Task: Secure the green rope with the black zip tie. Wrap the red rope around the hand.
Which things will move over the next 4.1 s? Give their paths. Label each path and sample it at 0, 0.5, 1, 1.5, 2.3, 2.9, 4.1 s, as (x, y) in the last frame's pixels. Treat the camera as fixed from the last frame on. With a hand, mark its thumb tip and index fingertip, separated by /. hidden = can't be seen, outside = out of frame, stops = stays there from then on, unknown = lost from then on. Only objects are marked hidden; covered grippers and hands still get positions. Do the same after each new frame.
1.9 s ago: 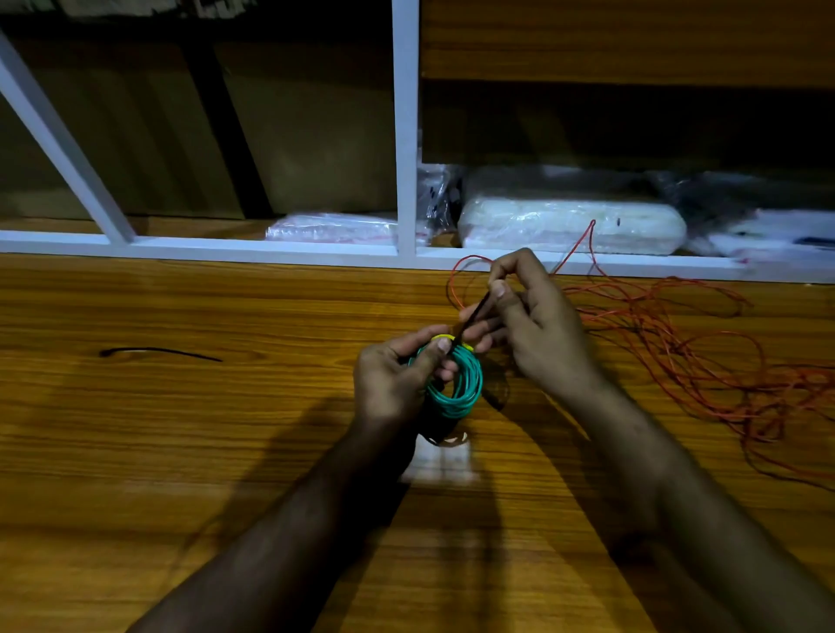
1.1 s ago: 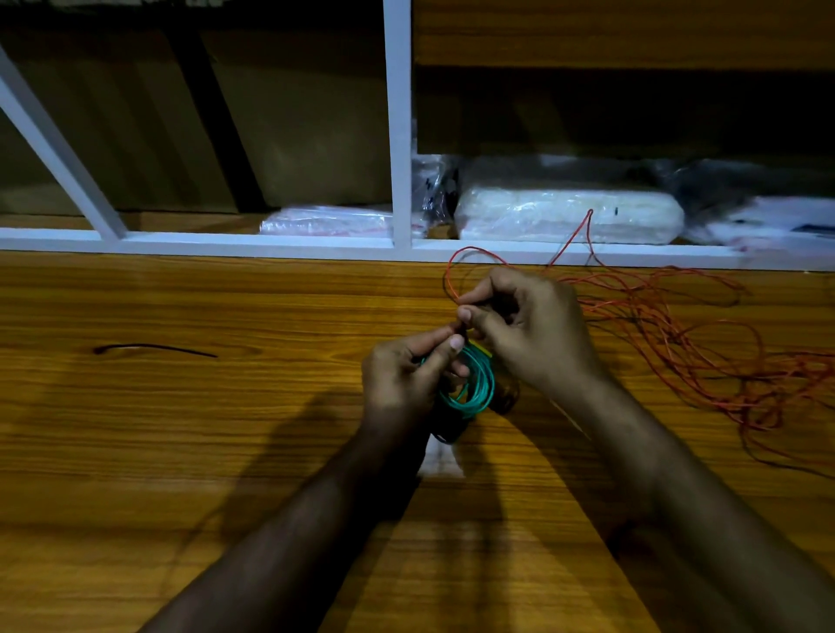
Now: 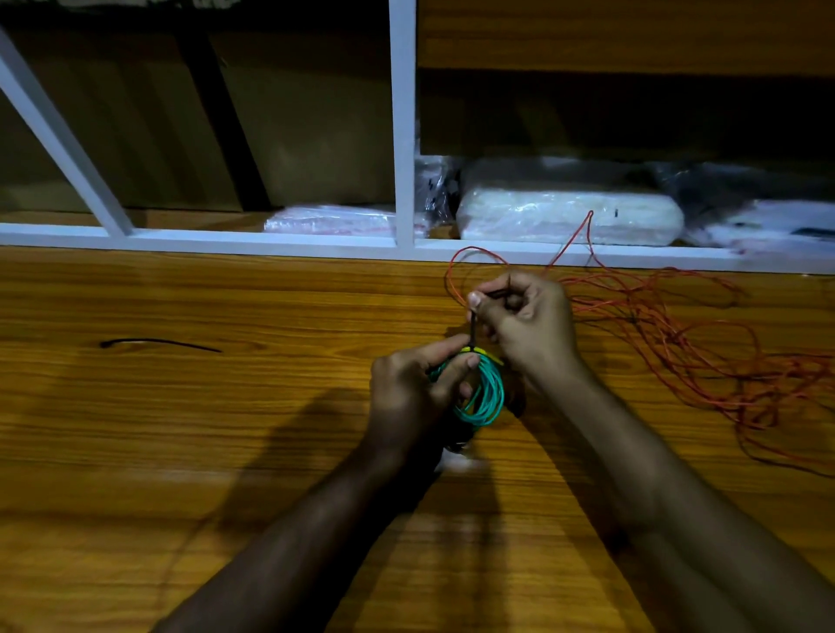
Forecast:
coiled green rope: (475, 388) (437, 359) (397, 310) (387, 302) stops
black zip tie: (474, 320) (440, 288) (407, 252) (401, 258) (423, 253) stops
long red rope: (672, 341) (672, 341) (672, 341) (672, 341) (691, 360) (699, 366) (613, 350)
left hand: (473, 353)/(469, 334) (436, 333)/(426, 310) (382, 317)/(380, 296) (375, 300)/(363, 290) (474, 407)/(480, 362) (457, 366)/(456, 332) (586, 443)/(562, 436)
right hand: (470, 295)/(476, 294) (456, 338)/(449, 331) (409, 297)/(412, 296) (412, 278)/(417, 292) (539, 408)/(530, 414) (557, 377)/(554, 367) (698, 363)/(688, 323)

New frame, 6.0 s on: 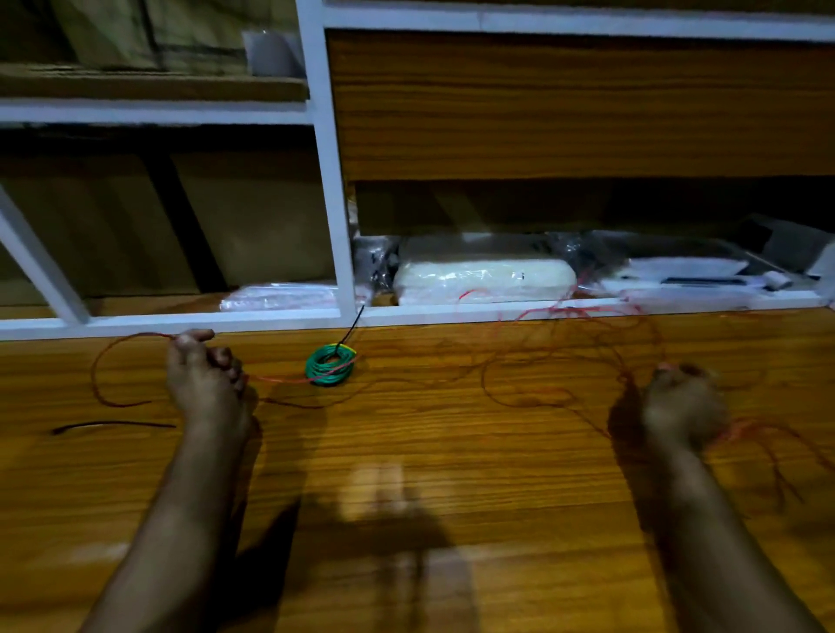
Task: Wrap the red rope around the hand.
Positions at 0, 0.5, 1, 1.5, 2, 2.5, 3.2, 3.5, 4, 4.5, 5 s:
long red rope: (555, 359) (613, 384) (592, 363) (585, 363) (582, 364) (580, 366) (586, 372) (583, 377) (576, 389) (535, 377) (503, 341)
left hand: (180, 335)/(207, 332) (324, 307)/(340, 312) (390, 346)/(399, 345) (346, 317)/(389, 333) (347, 333)/(346, 328) (340, 333)/(348, 332) (352, 334)/(351, 337) (316, 319)/(319, 330) (375, 340)/(396, 349) (338, 342)/(326, 350) (301, 338)/(284, 346)

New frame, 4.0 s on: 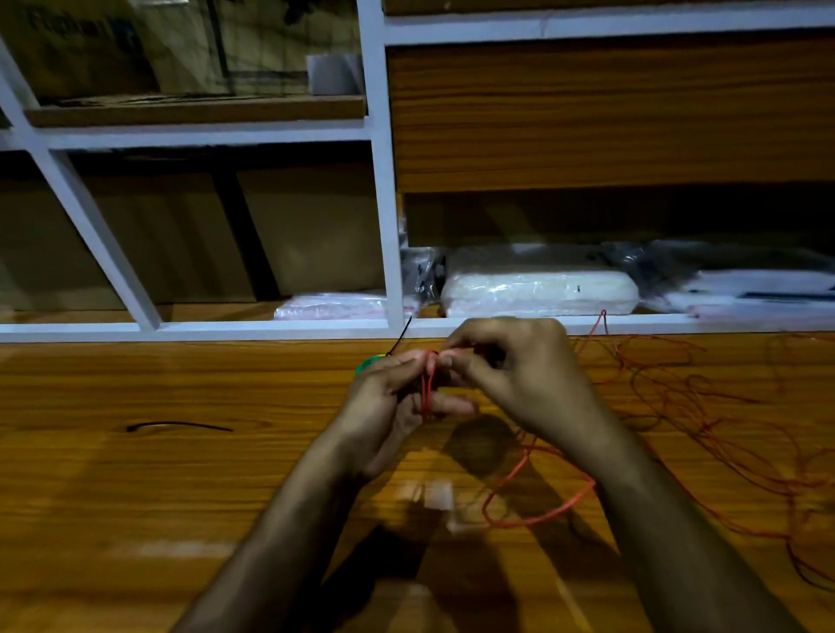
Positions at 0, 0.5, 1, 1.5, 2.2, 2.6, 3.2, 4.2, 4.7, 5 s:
long red rope: (652, 418) (602, 401) (563, 359) (632, 393) (641, 401) (633, 389) (536, 366) (430, 405) (417, 394) (421, 401)
left hand: (428, 355)/(451, 365) (392, 356)/(380, 364) (355, 350)/(339, 358) (351, 347)/(339, 356) (425, 361)/(425, 383) (400, 357)/(384, 369) (363, 365)/(352, 369) (409, 371)/(391, 384) (399, 363)/(389, 376) (416, 372)/(394, 384)
right hand: (440, 354)/(442, 353) (531, 384)/(520, 386) (555, 345)/(548, 338) (440, 409)/(435, 406) (446, 348)/(468, 350) (456, 377)/(472, 340) (527, 307)/(526, 309) (473, 345)/(464, 345) (458, 369)/(444, 373) (440, 368)/(425, 359)

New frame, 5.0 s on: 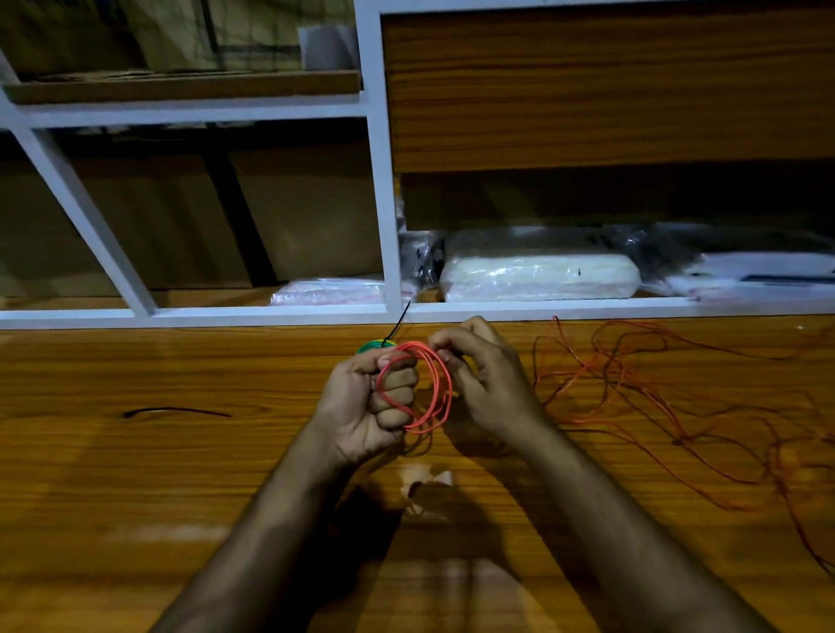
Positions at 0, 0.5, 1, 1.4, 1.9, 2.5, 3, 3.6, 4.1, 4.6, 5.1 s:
long red rope: (420, 385) (412, 369) (402, 374) (406, 383) (414, 382) (426, 390) (414, 375) (400, 370) (399, 368) (381, 371) (393, 375)
left hand: (414, 356)/(392, 368) (386, 339)/(378, 351) (377, 354)/(369, 365) (389, 359)/(379, 369) (394, 356)/(386, 370) (406, 353)/(389, 371) (385, 350)/(368, 364) (364, 345)/(353, 358) (361, 344)/(351, 356) (351, 345)/(332, 355) (360, 343)/(341, 356)
right hand: (439, 351)/(424, 342) (476, 353)/(468, 355) (511, 321)/(497, 327) (463, 353)/(453, 325) (442, 344)/(442, 336) (452, 336)/(441, 343) (438, 350)/(435, 328) (456, 342)/(460, 325) (504, 356)/(499, 356) (515, 323)/(506, 342) (417, 412)/(413, 409)

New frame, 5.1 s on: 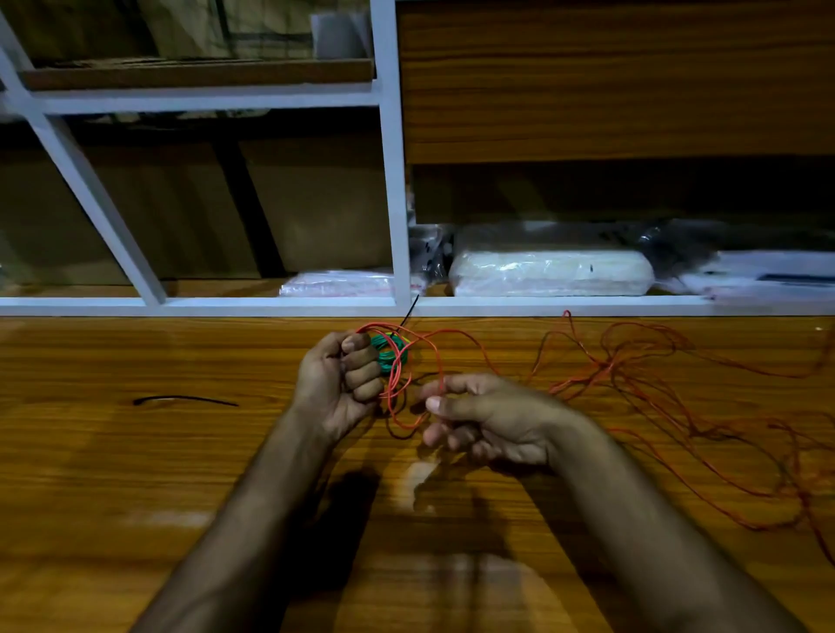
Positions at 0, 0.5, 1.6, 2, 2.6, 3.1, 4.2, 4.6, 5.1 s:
long red rope: (402, 368) (407, 359) (406, 357) (397, 357) (371, 351) (379, 347) (375, 349) (377, 348) (400, 352)
left hand: (369, 335)/(350, 348) (374, 335)/(359, 347) (369, 333)/(355, 346) (360, 332)/(351, 346) (343, 335)/(324, 345) (344, 329)/(327, 342) (338, 335)/(324, 344) (340, 337)/(328, 345) (361, 334)/(358, 342)
right hand: (426, 406)/(421, 402) (471, 361)/(485, 340) (490, 371)/(500, 338) (565, 282)/(513, 306) (603, 291)/(593, 295) (532, 343)/(531, 353) (530, 331)/(549, 337) (532, 341)/(518, 316) (425, 396)/(423, 387)

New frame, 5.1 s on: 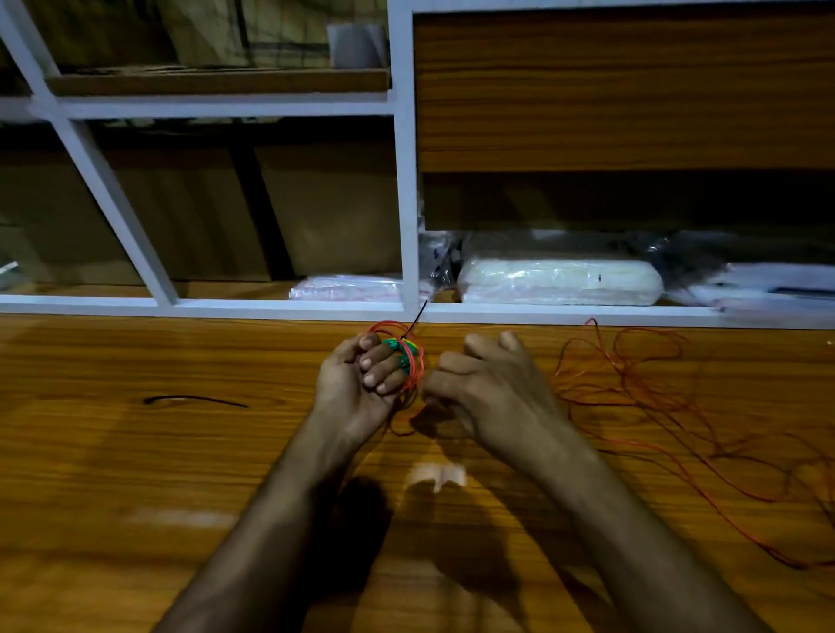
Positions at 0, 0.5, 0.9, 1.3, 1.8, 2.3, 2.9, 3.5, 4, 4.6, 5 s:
long red rope: (410, 358) (441, 380) (451, 388) (410, 366) (378, 346) (388, 344) (437, 374) (452, 394) (457, 390) (465, 375) (472, 366)
left hand: (371, 338)/(368, 347) (425, 345)/(436, 364) (423, 351)/(410, 367) (374, 336)/(361, 347) (344, 331)/(322, 339) (347, 331)/(337, 337) (415, 336)/(426, 355) (437, 345)/(439, 361) (430, 344)/(426, 364) (432, 337)/(429, 357) (445, 338)/(447, 358)
right hand: (434, 402)/(432, 392) (455, 348)/(469, 355) (469, 345)/(490, 371) (516, 337)/(515, 353) (550, 335)/(555, 335) (526, 350)/(514, 343) (453, 352)/(451, 357) (460, 338)/(485, 351) (452, 349)/(470, 346) (477, 355)/(482, 372) (488, 330)/(490, 365)

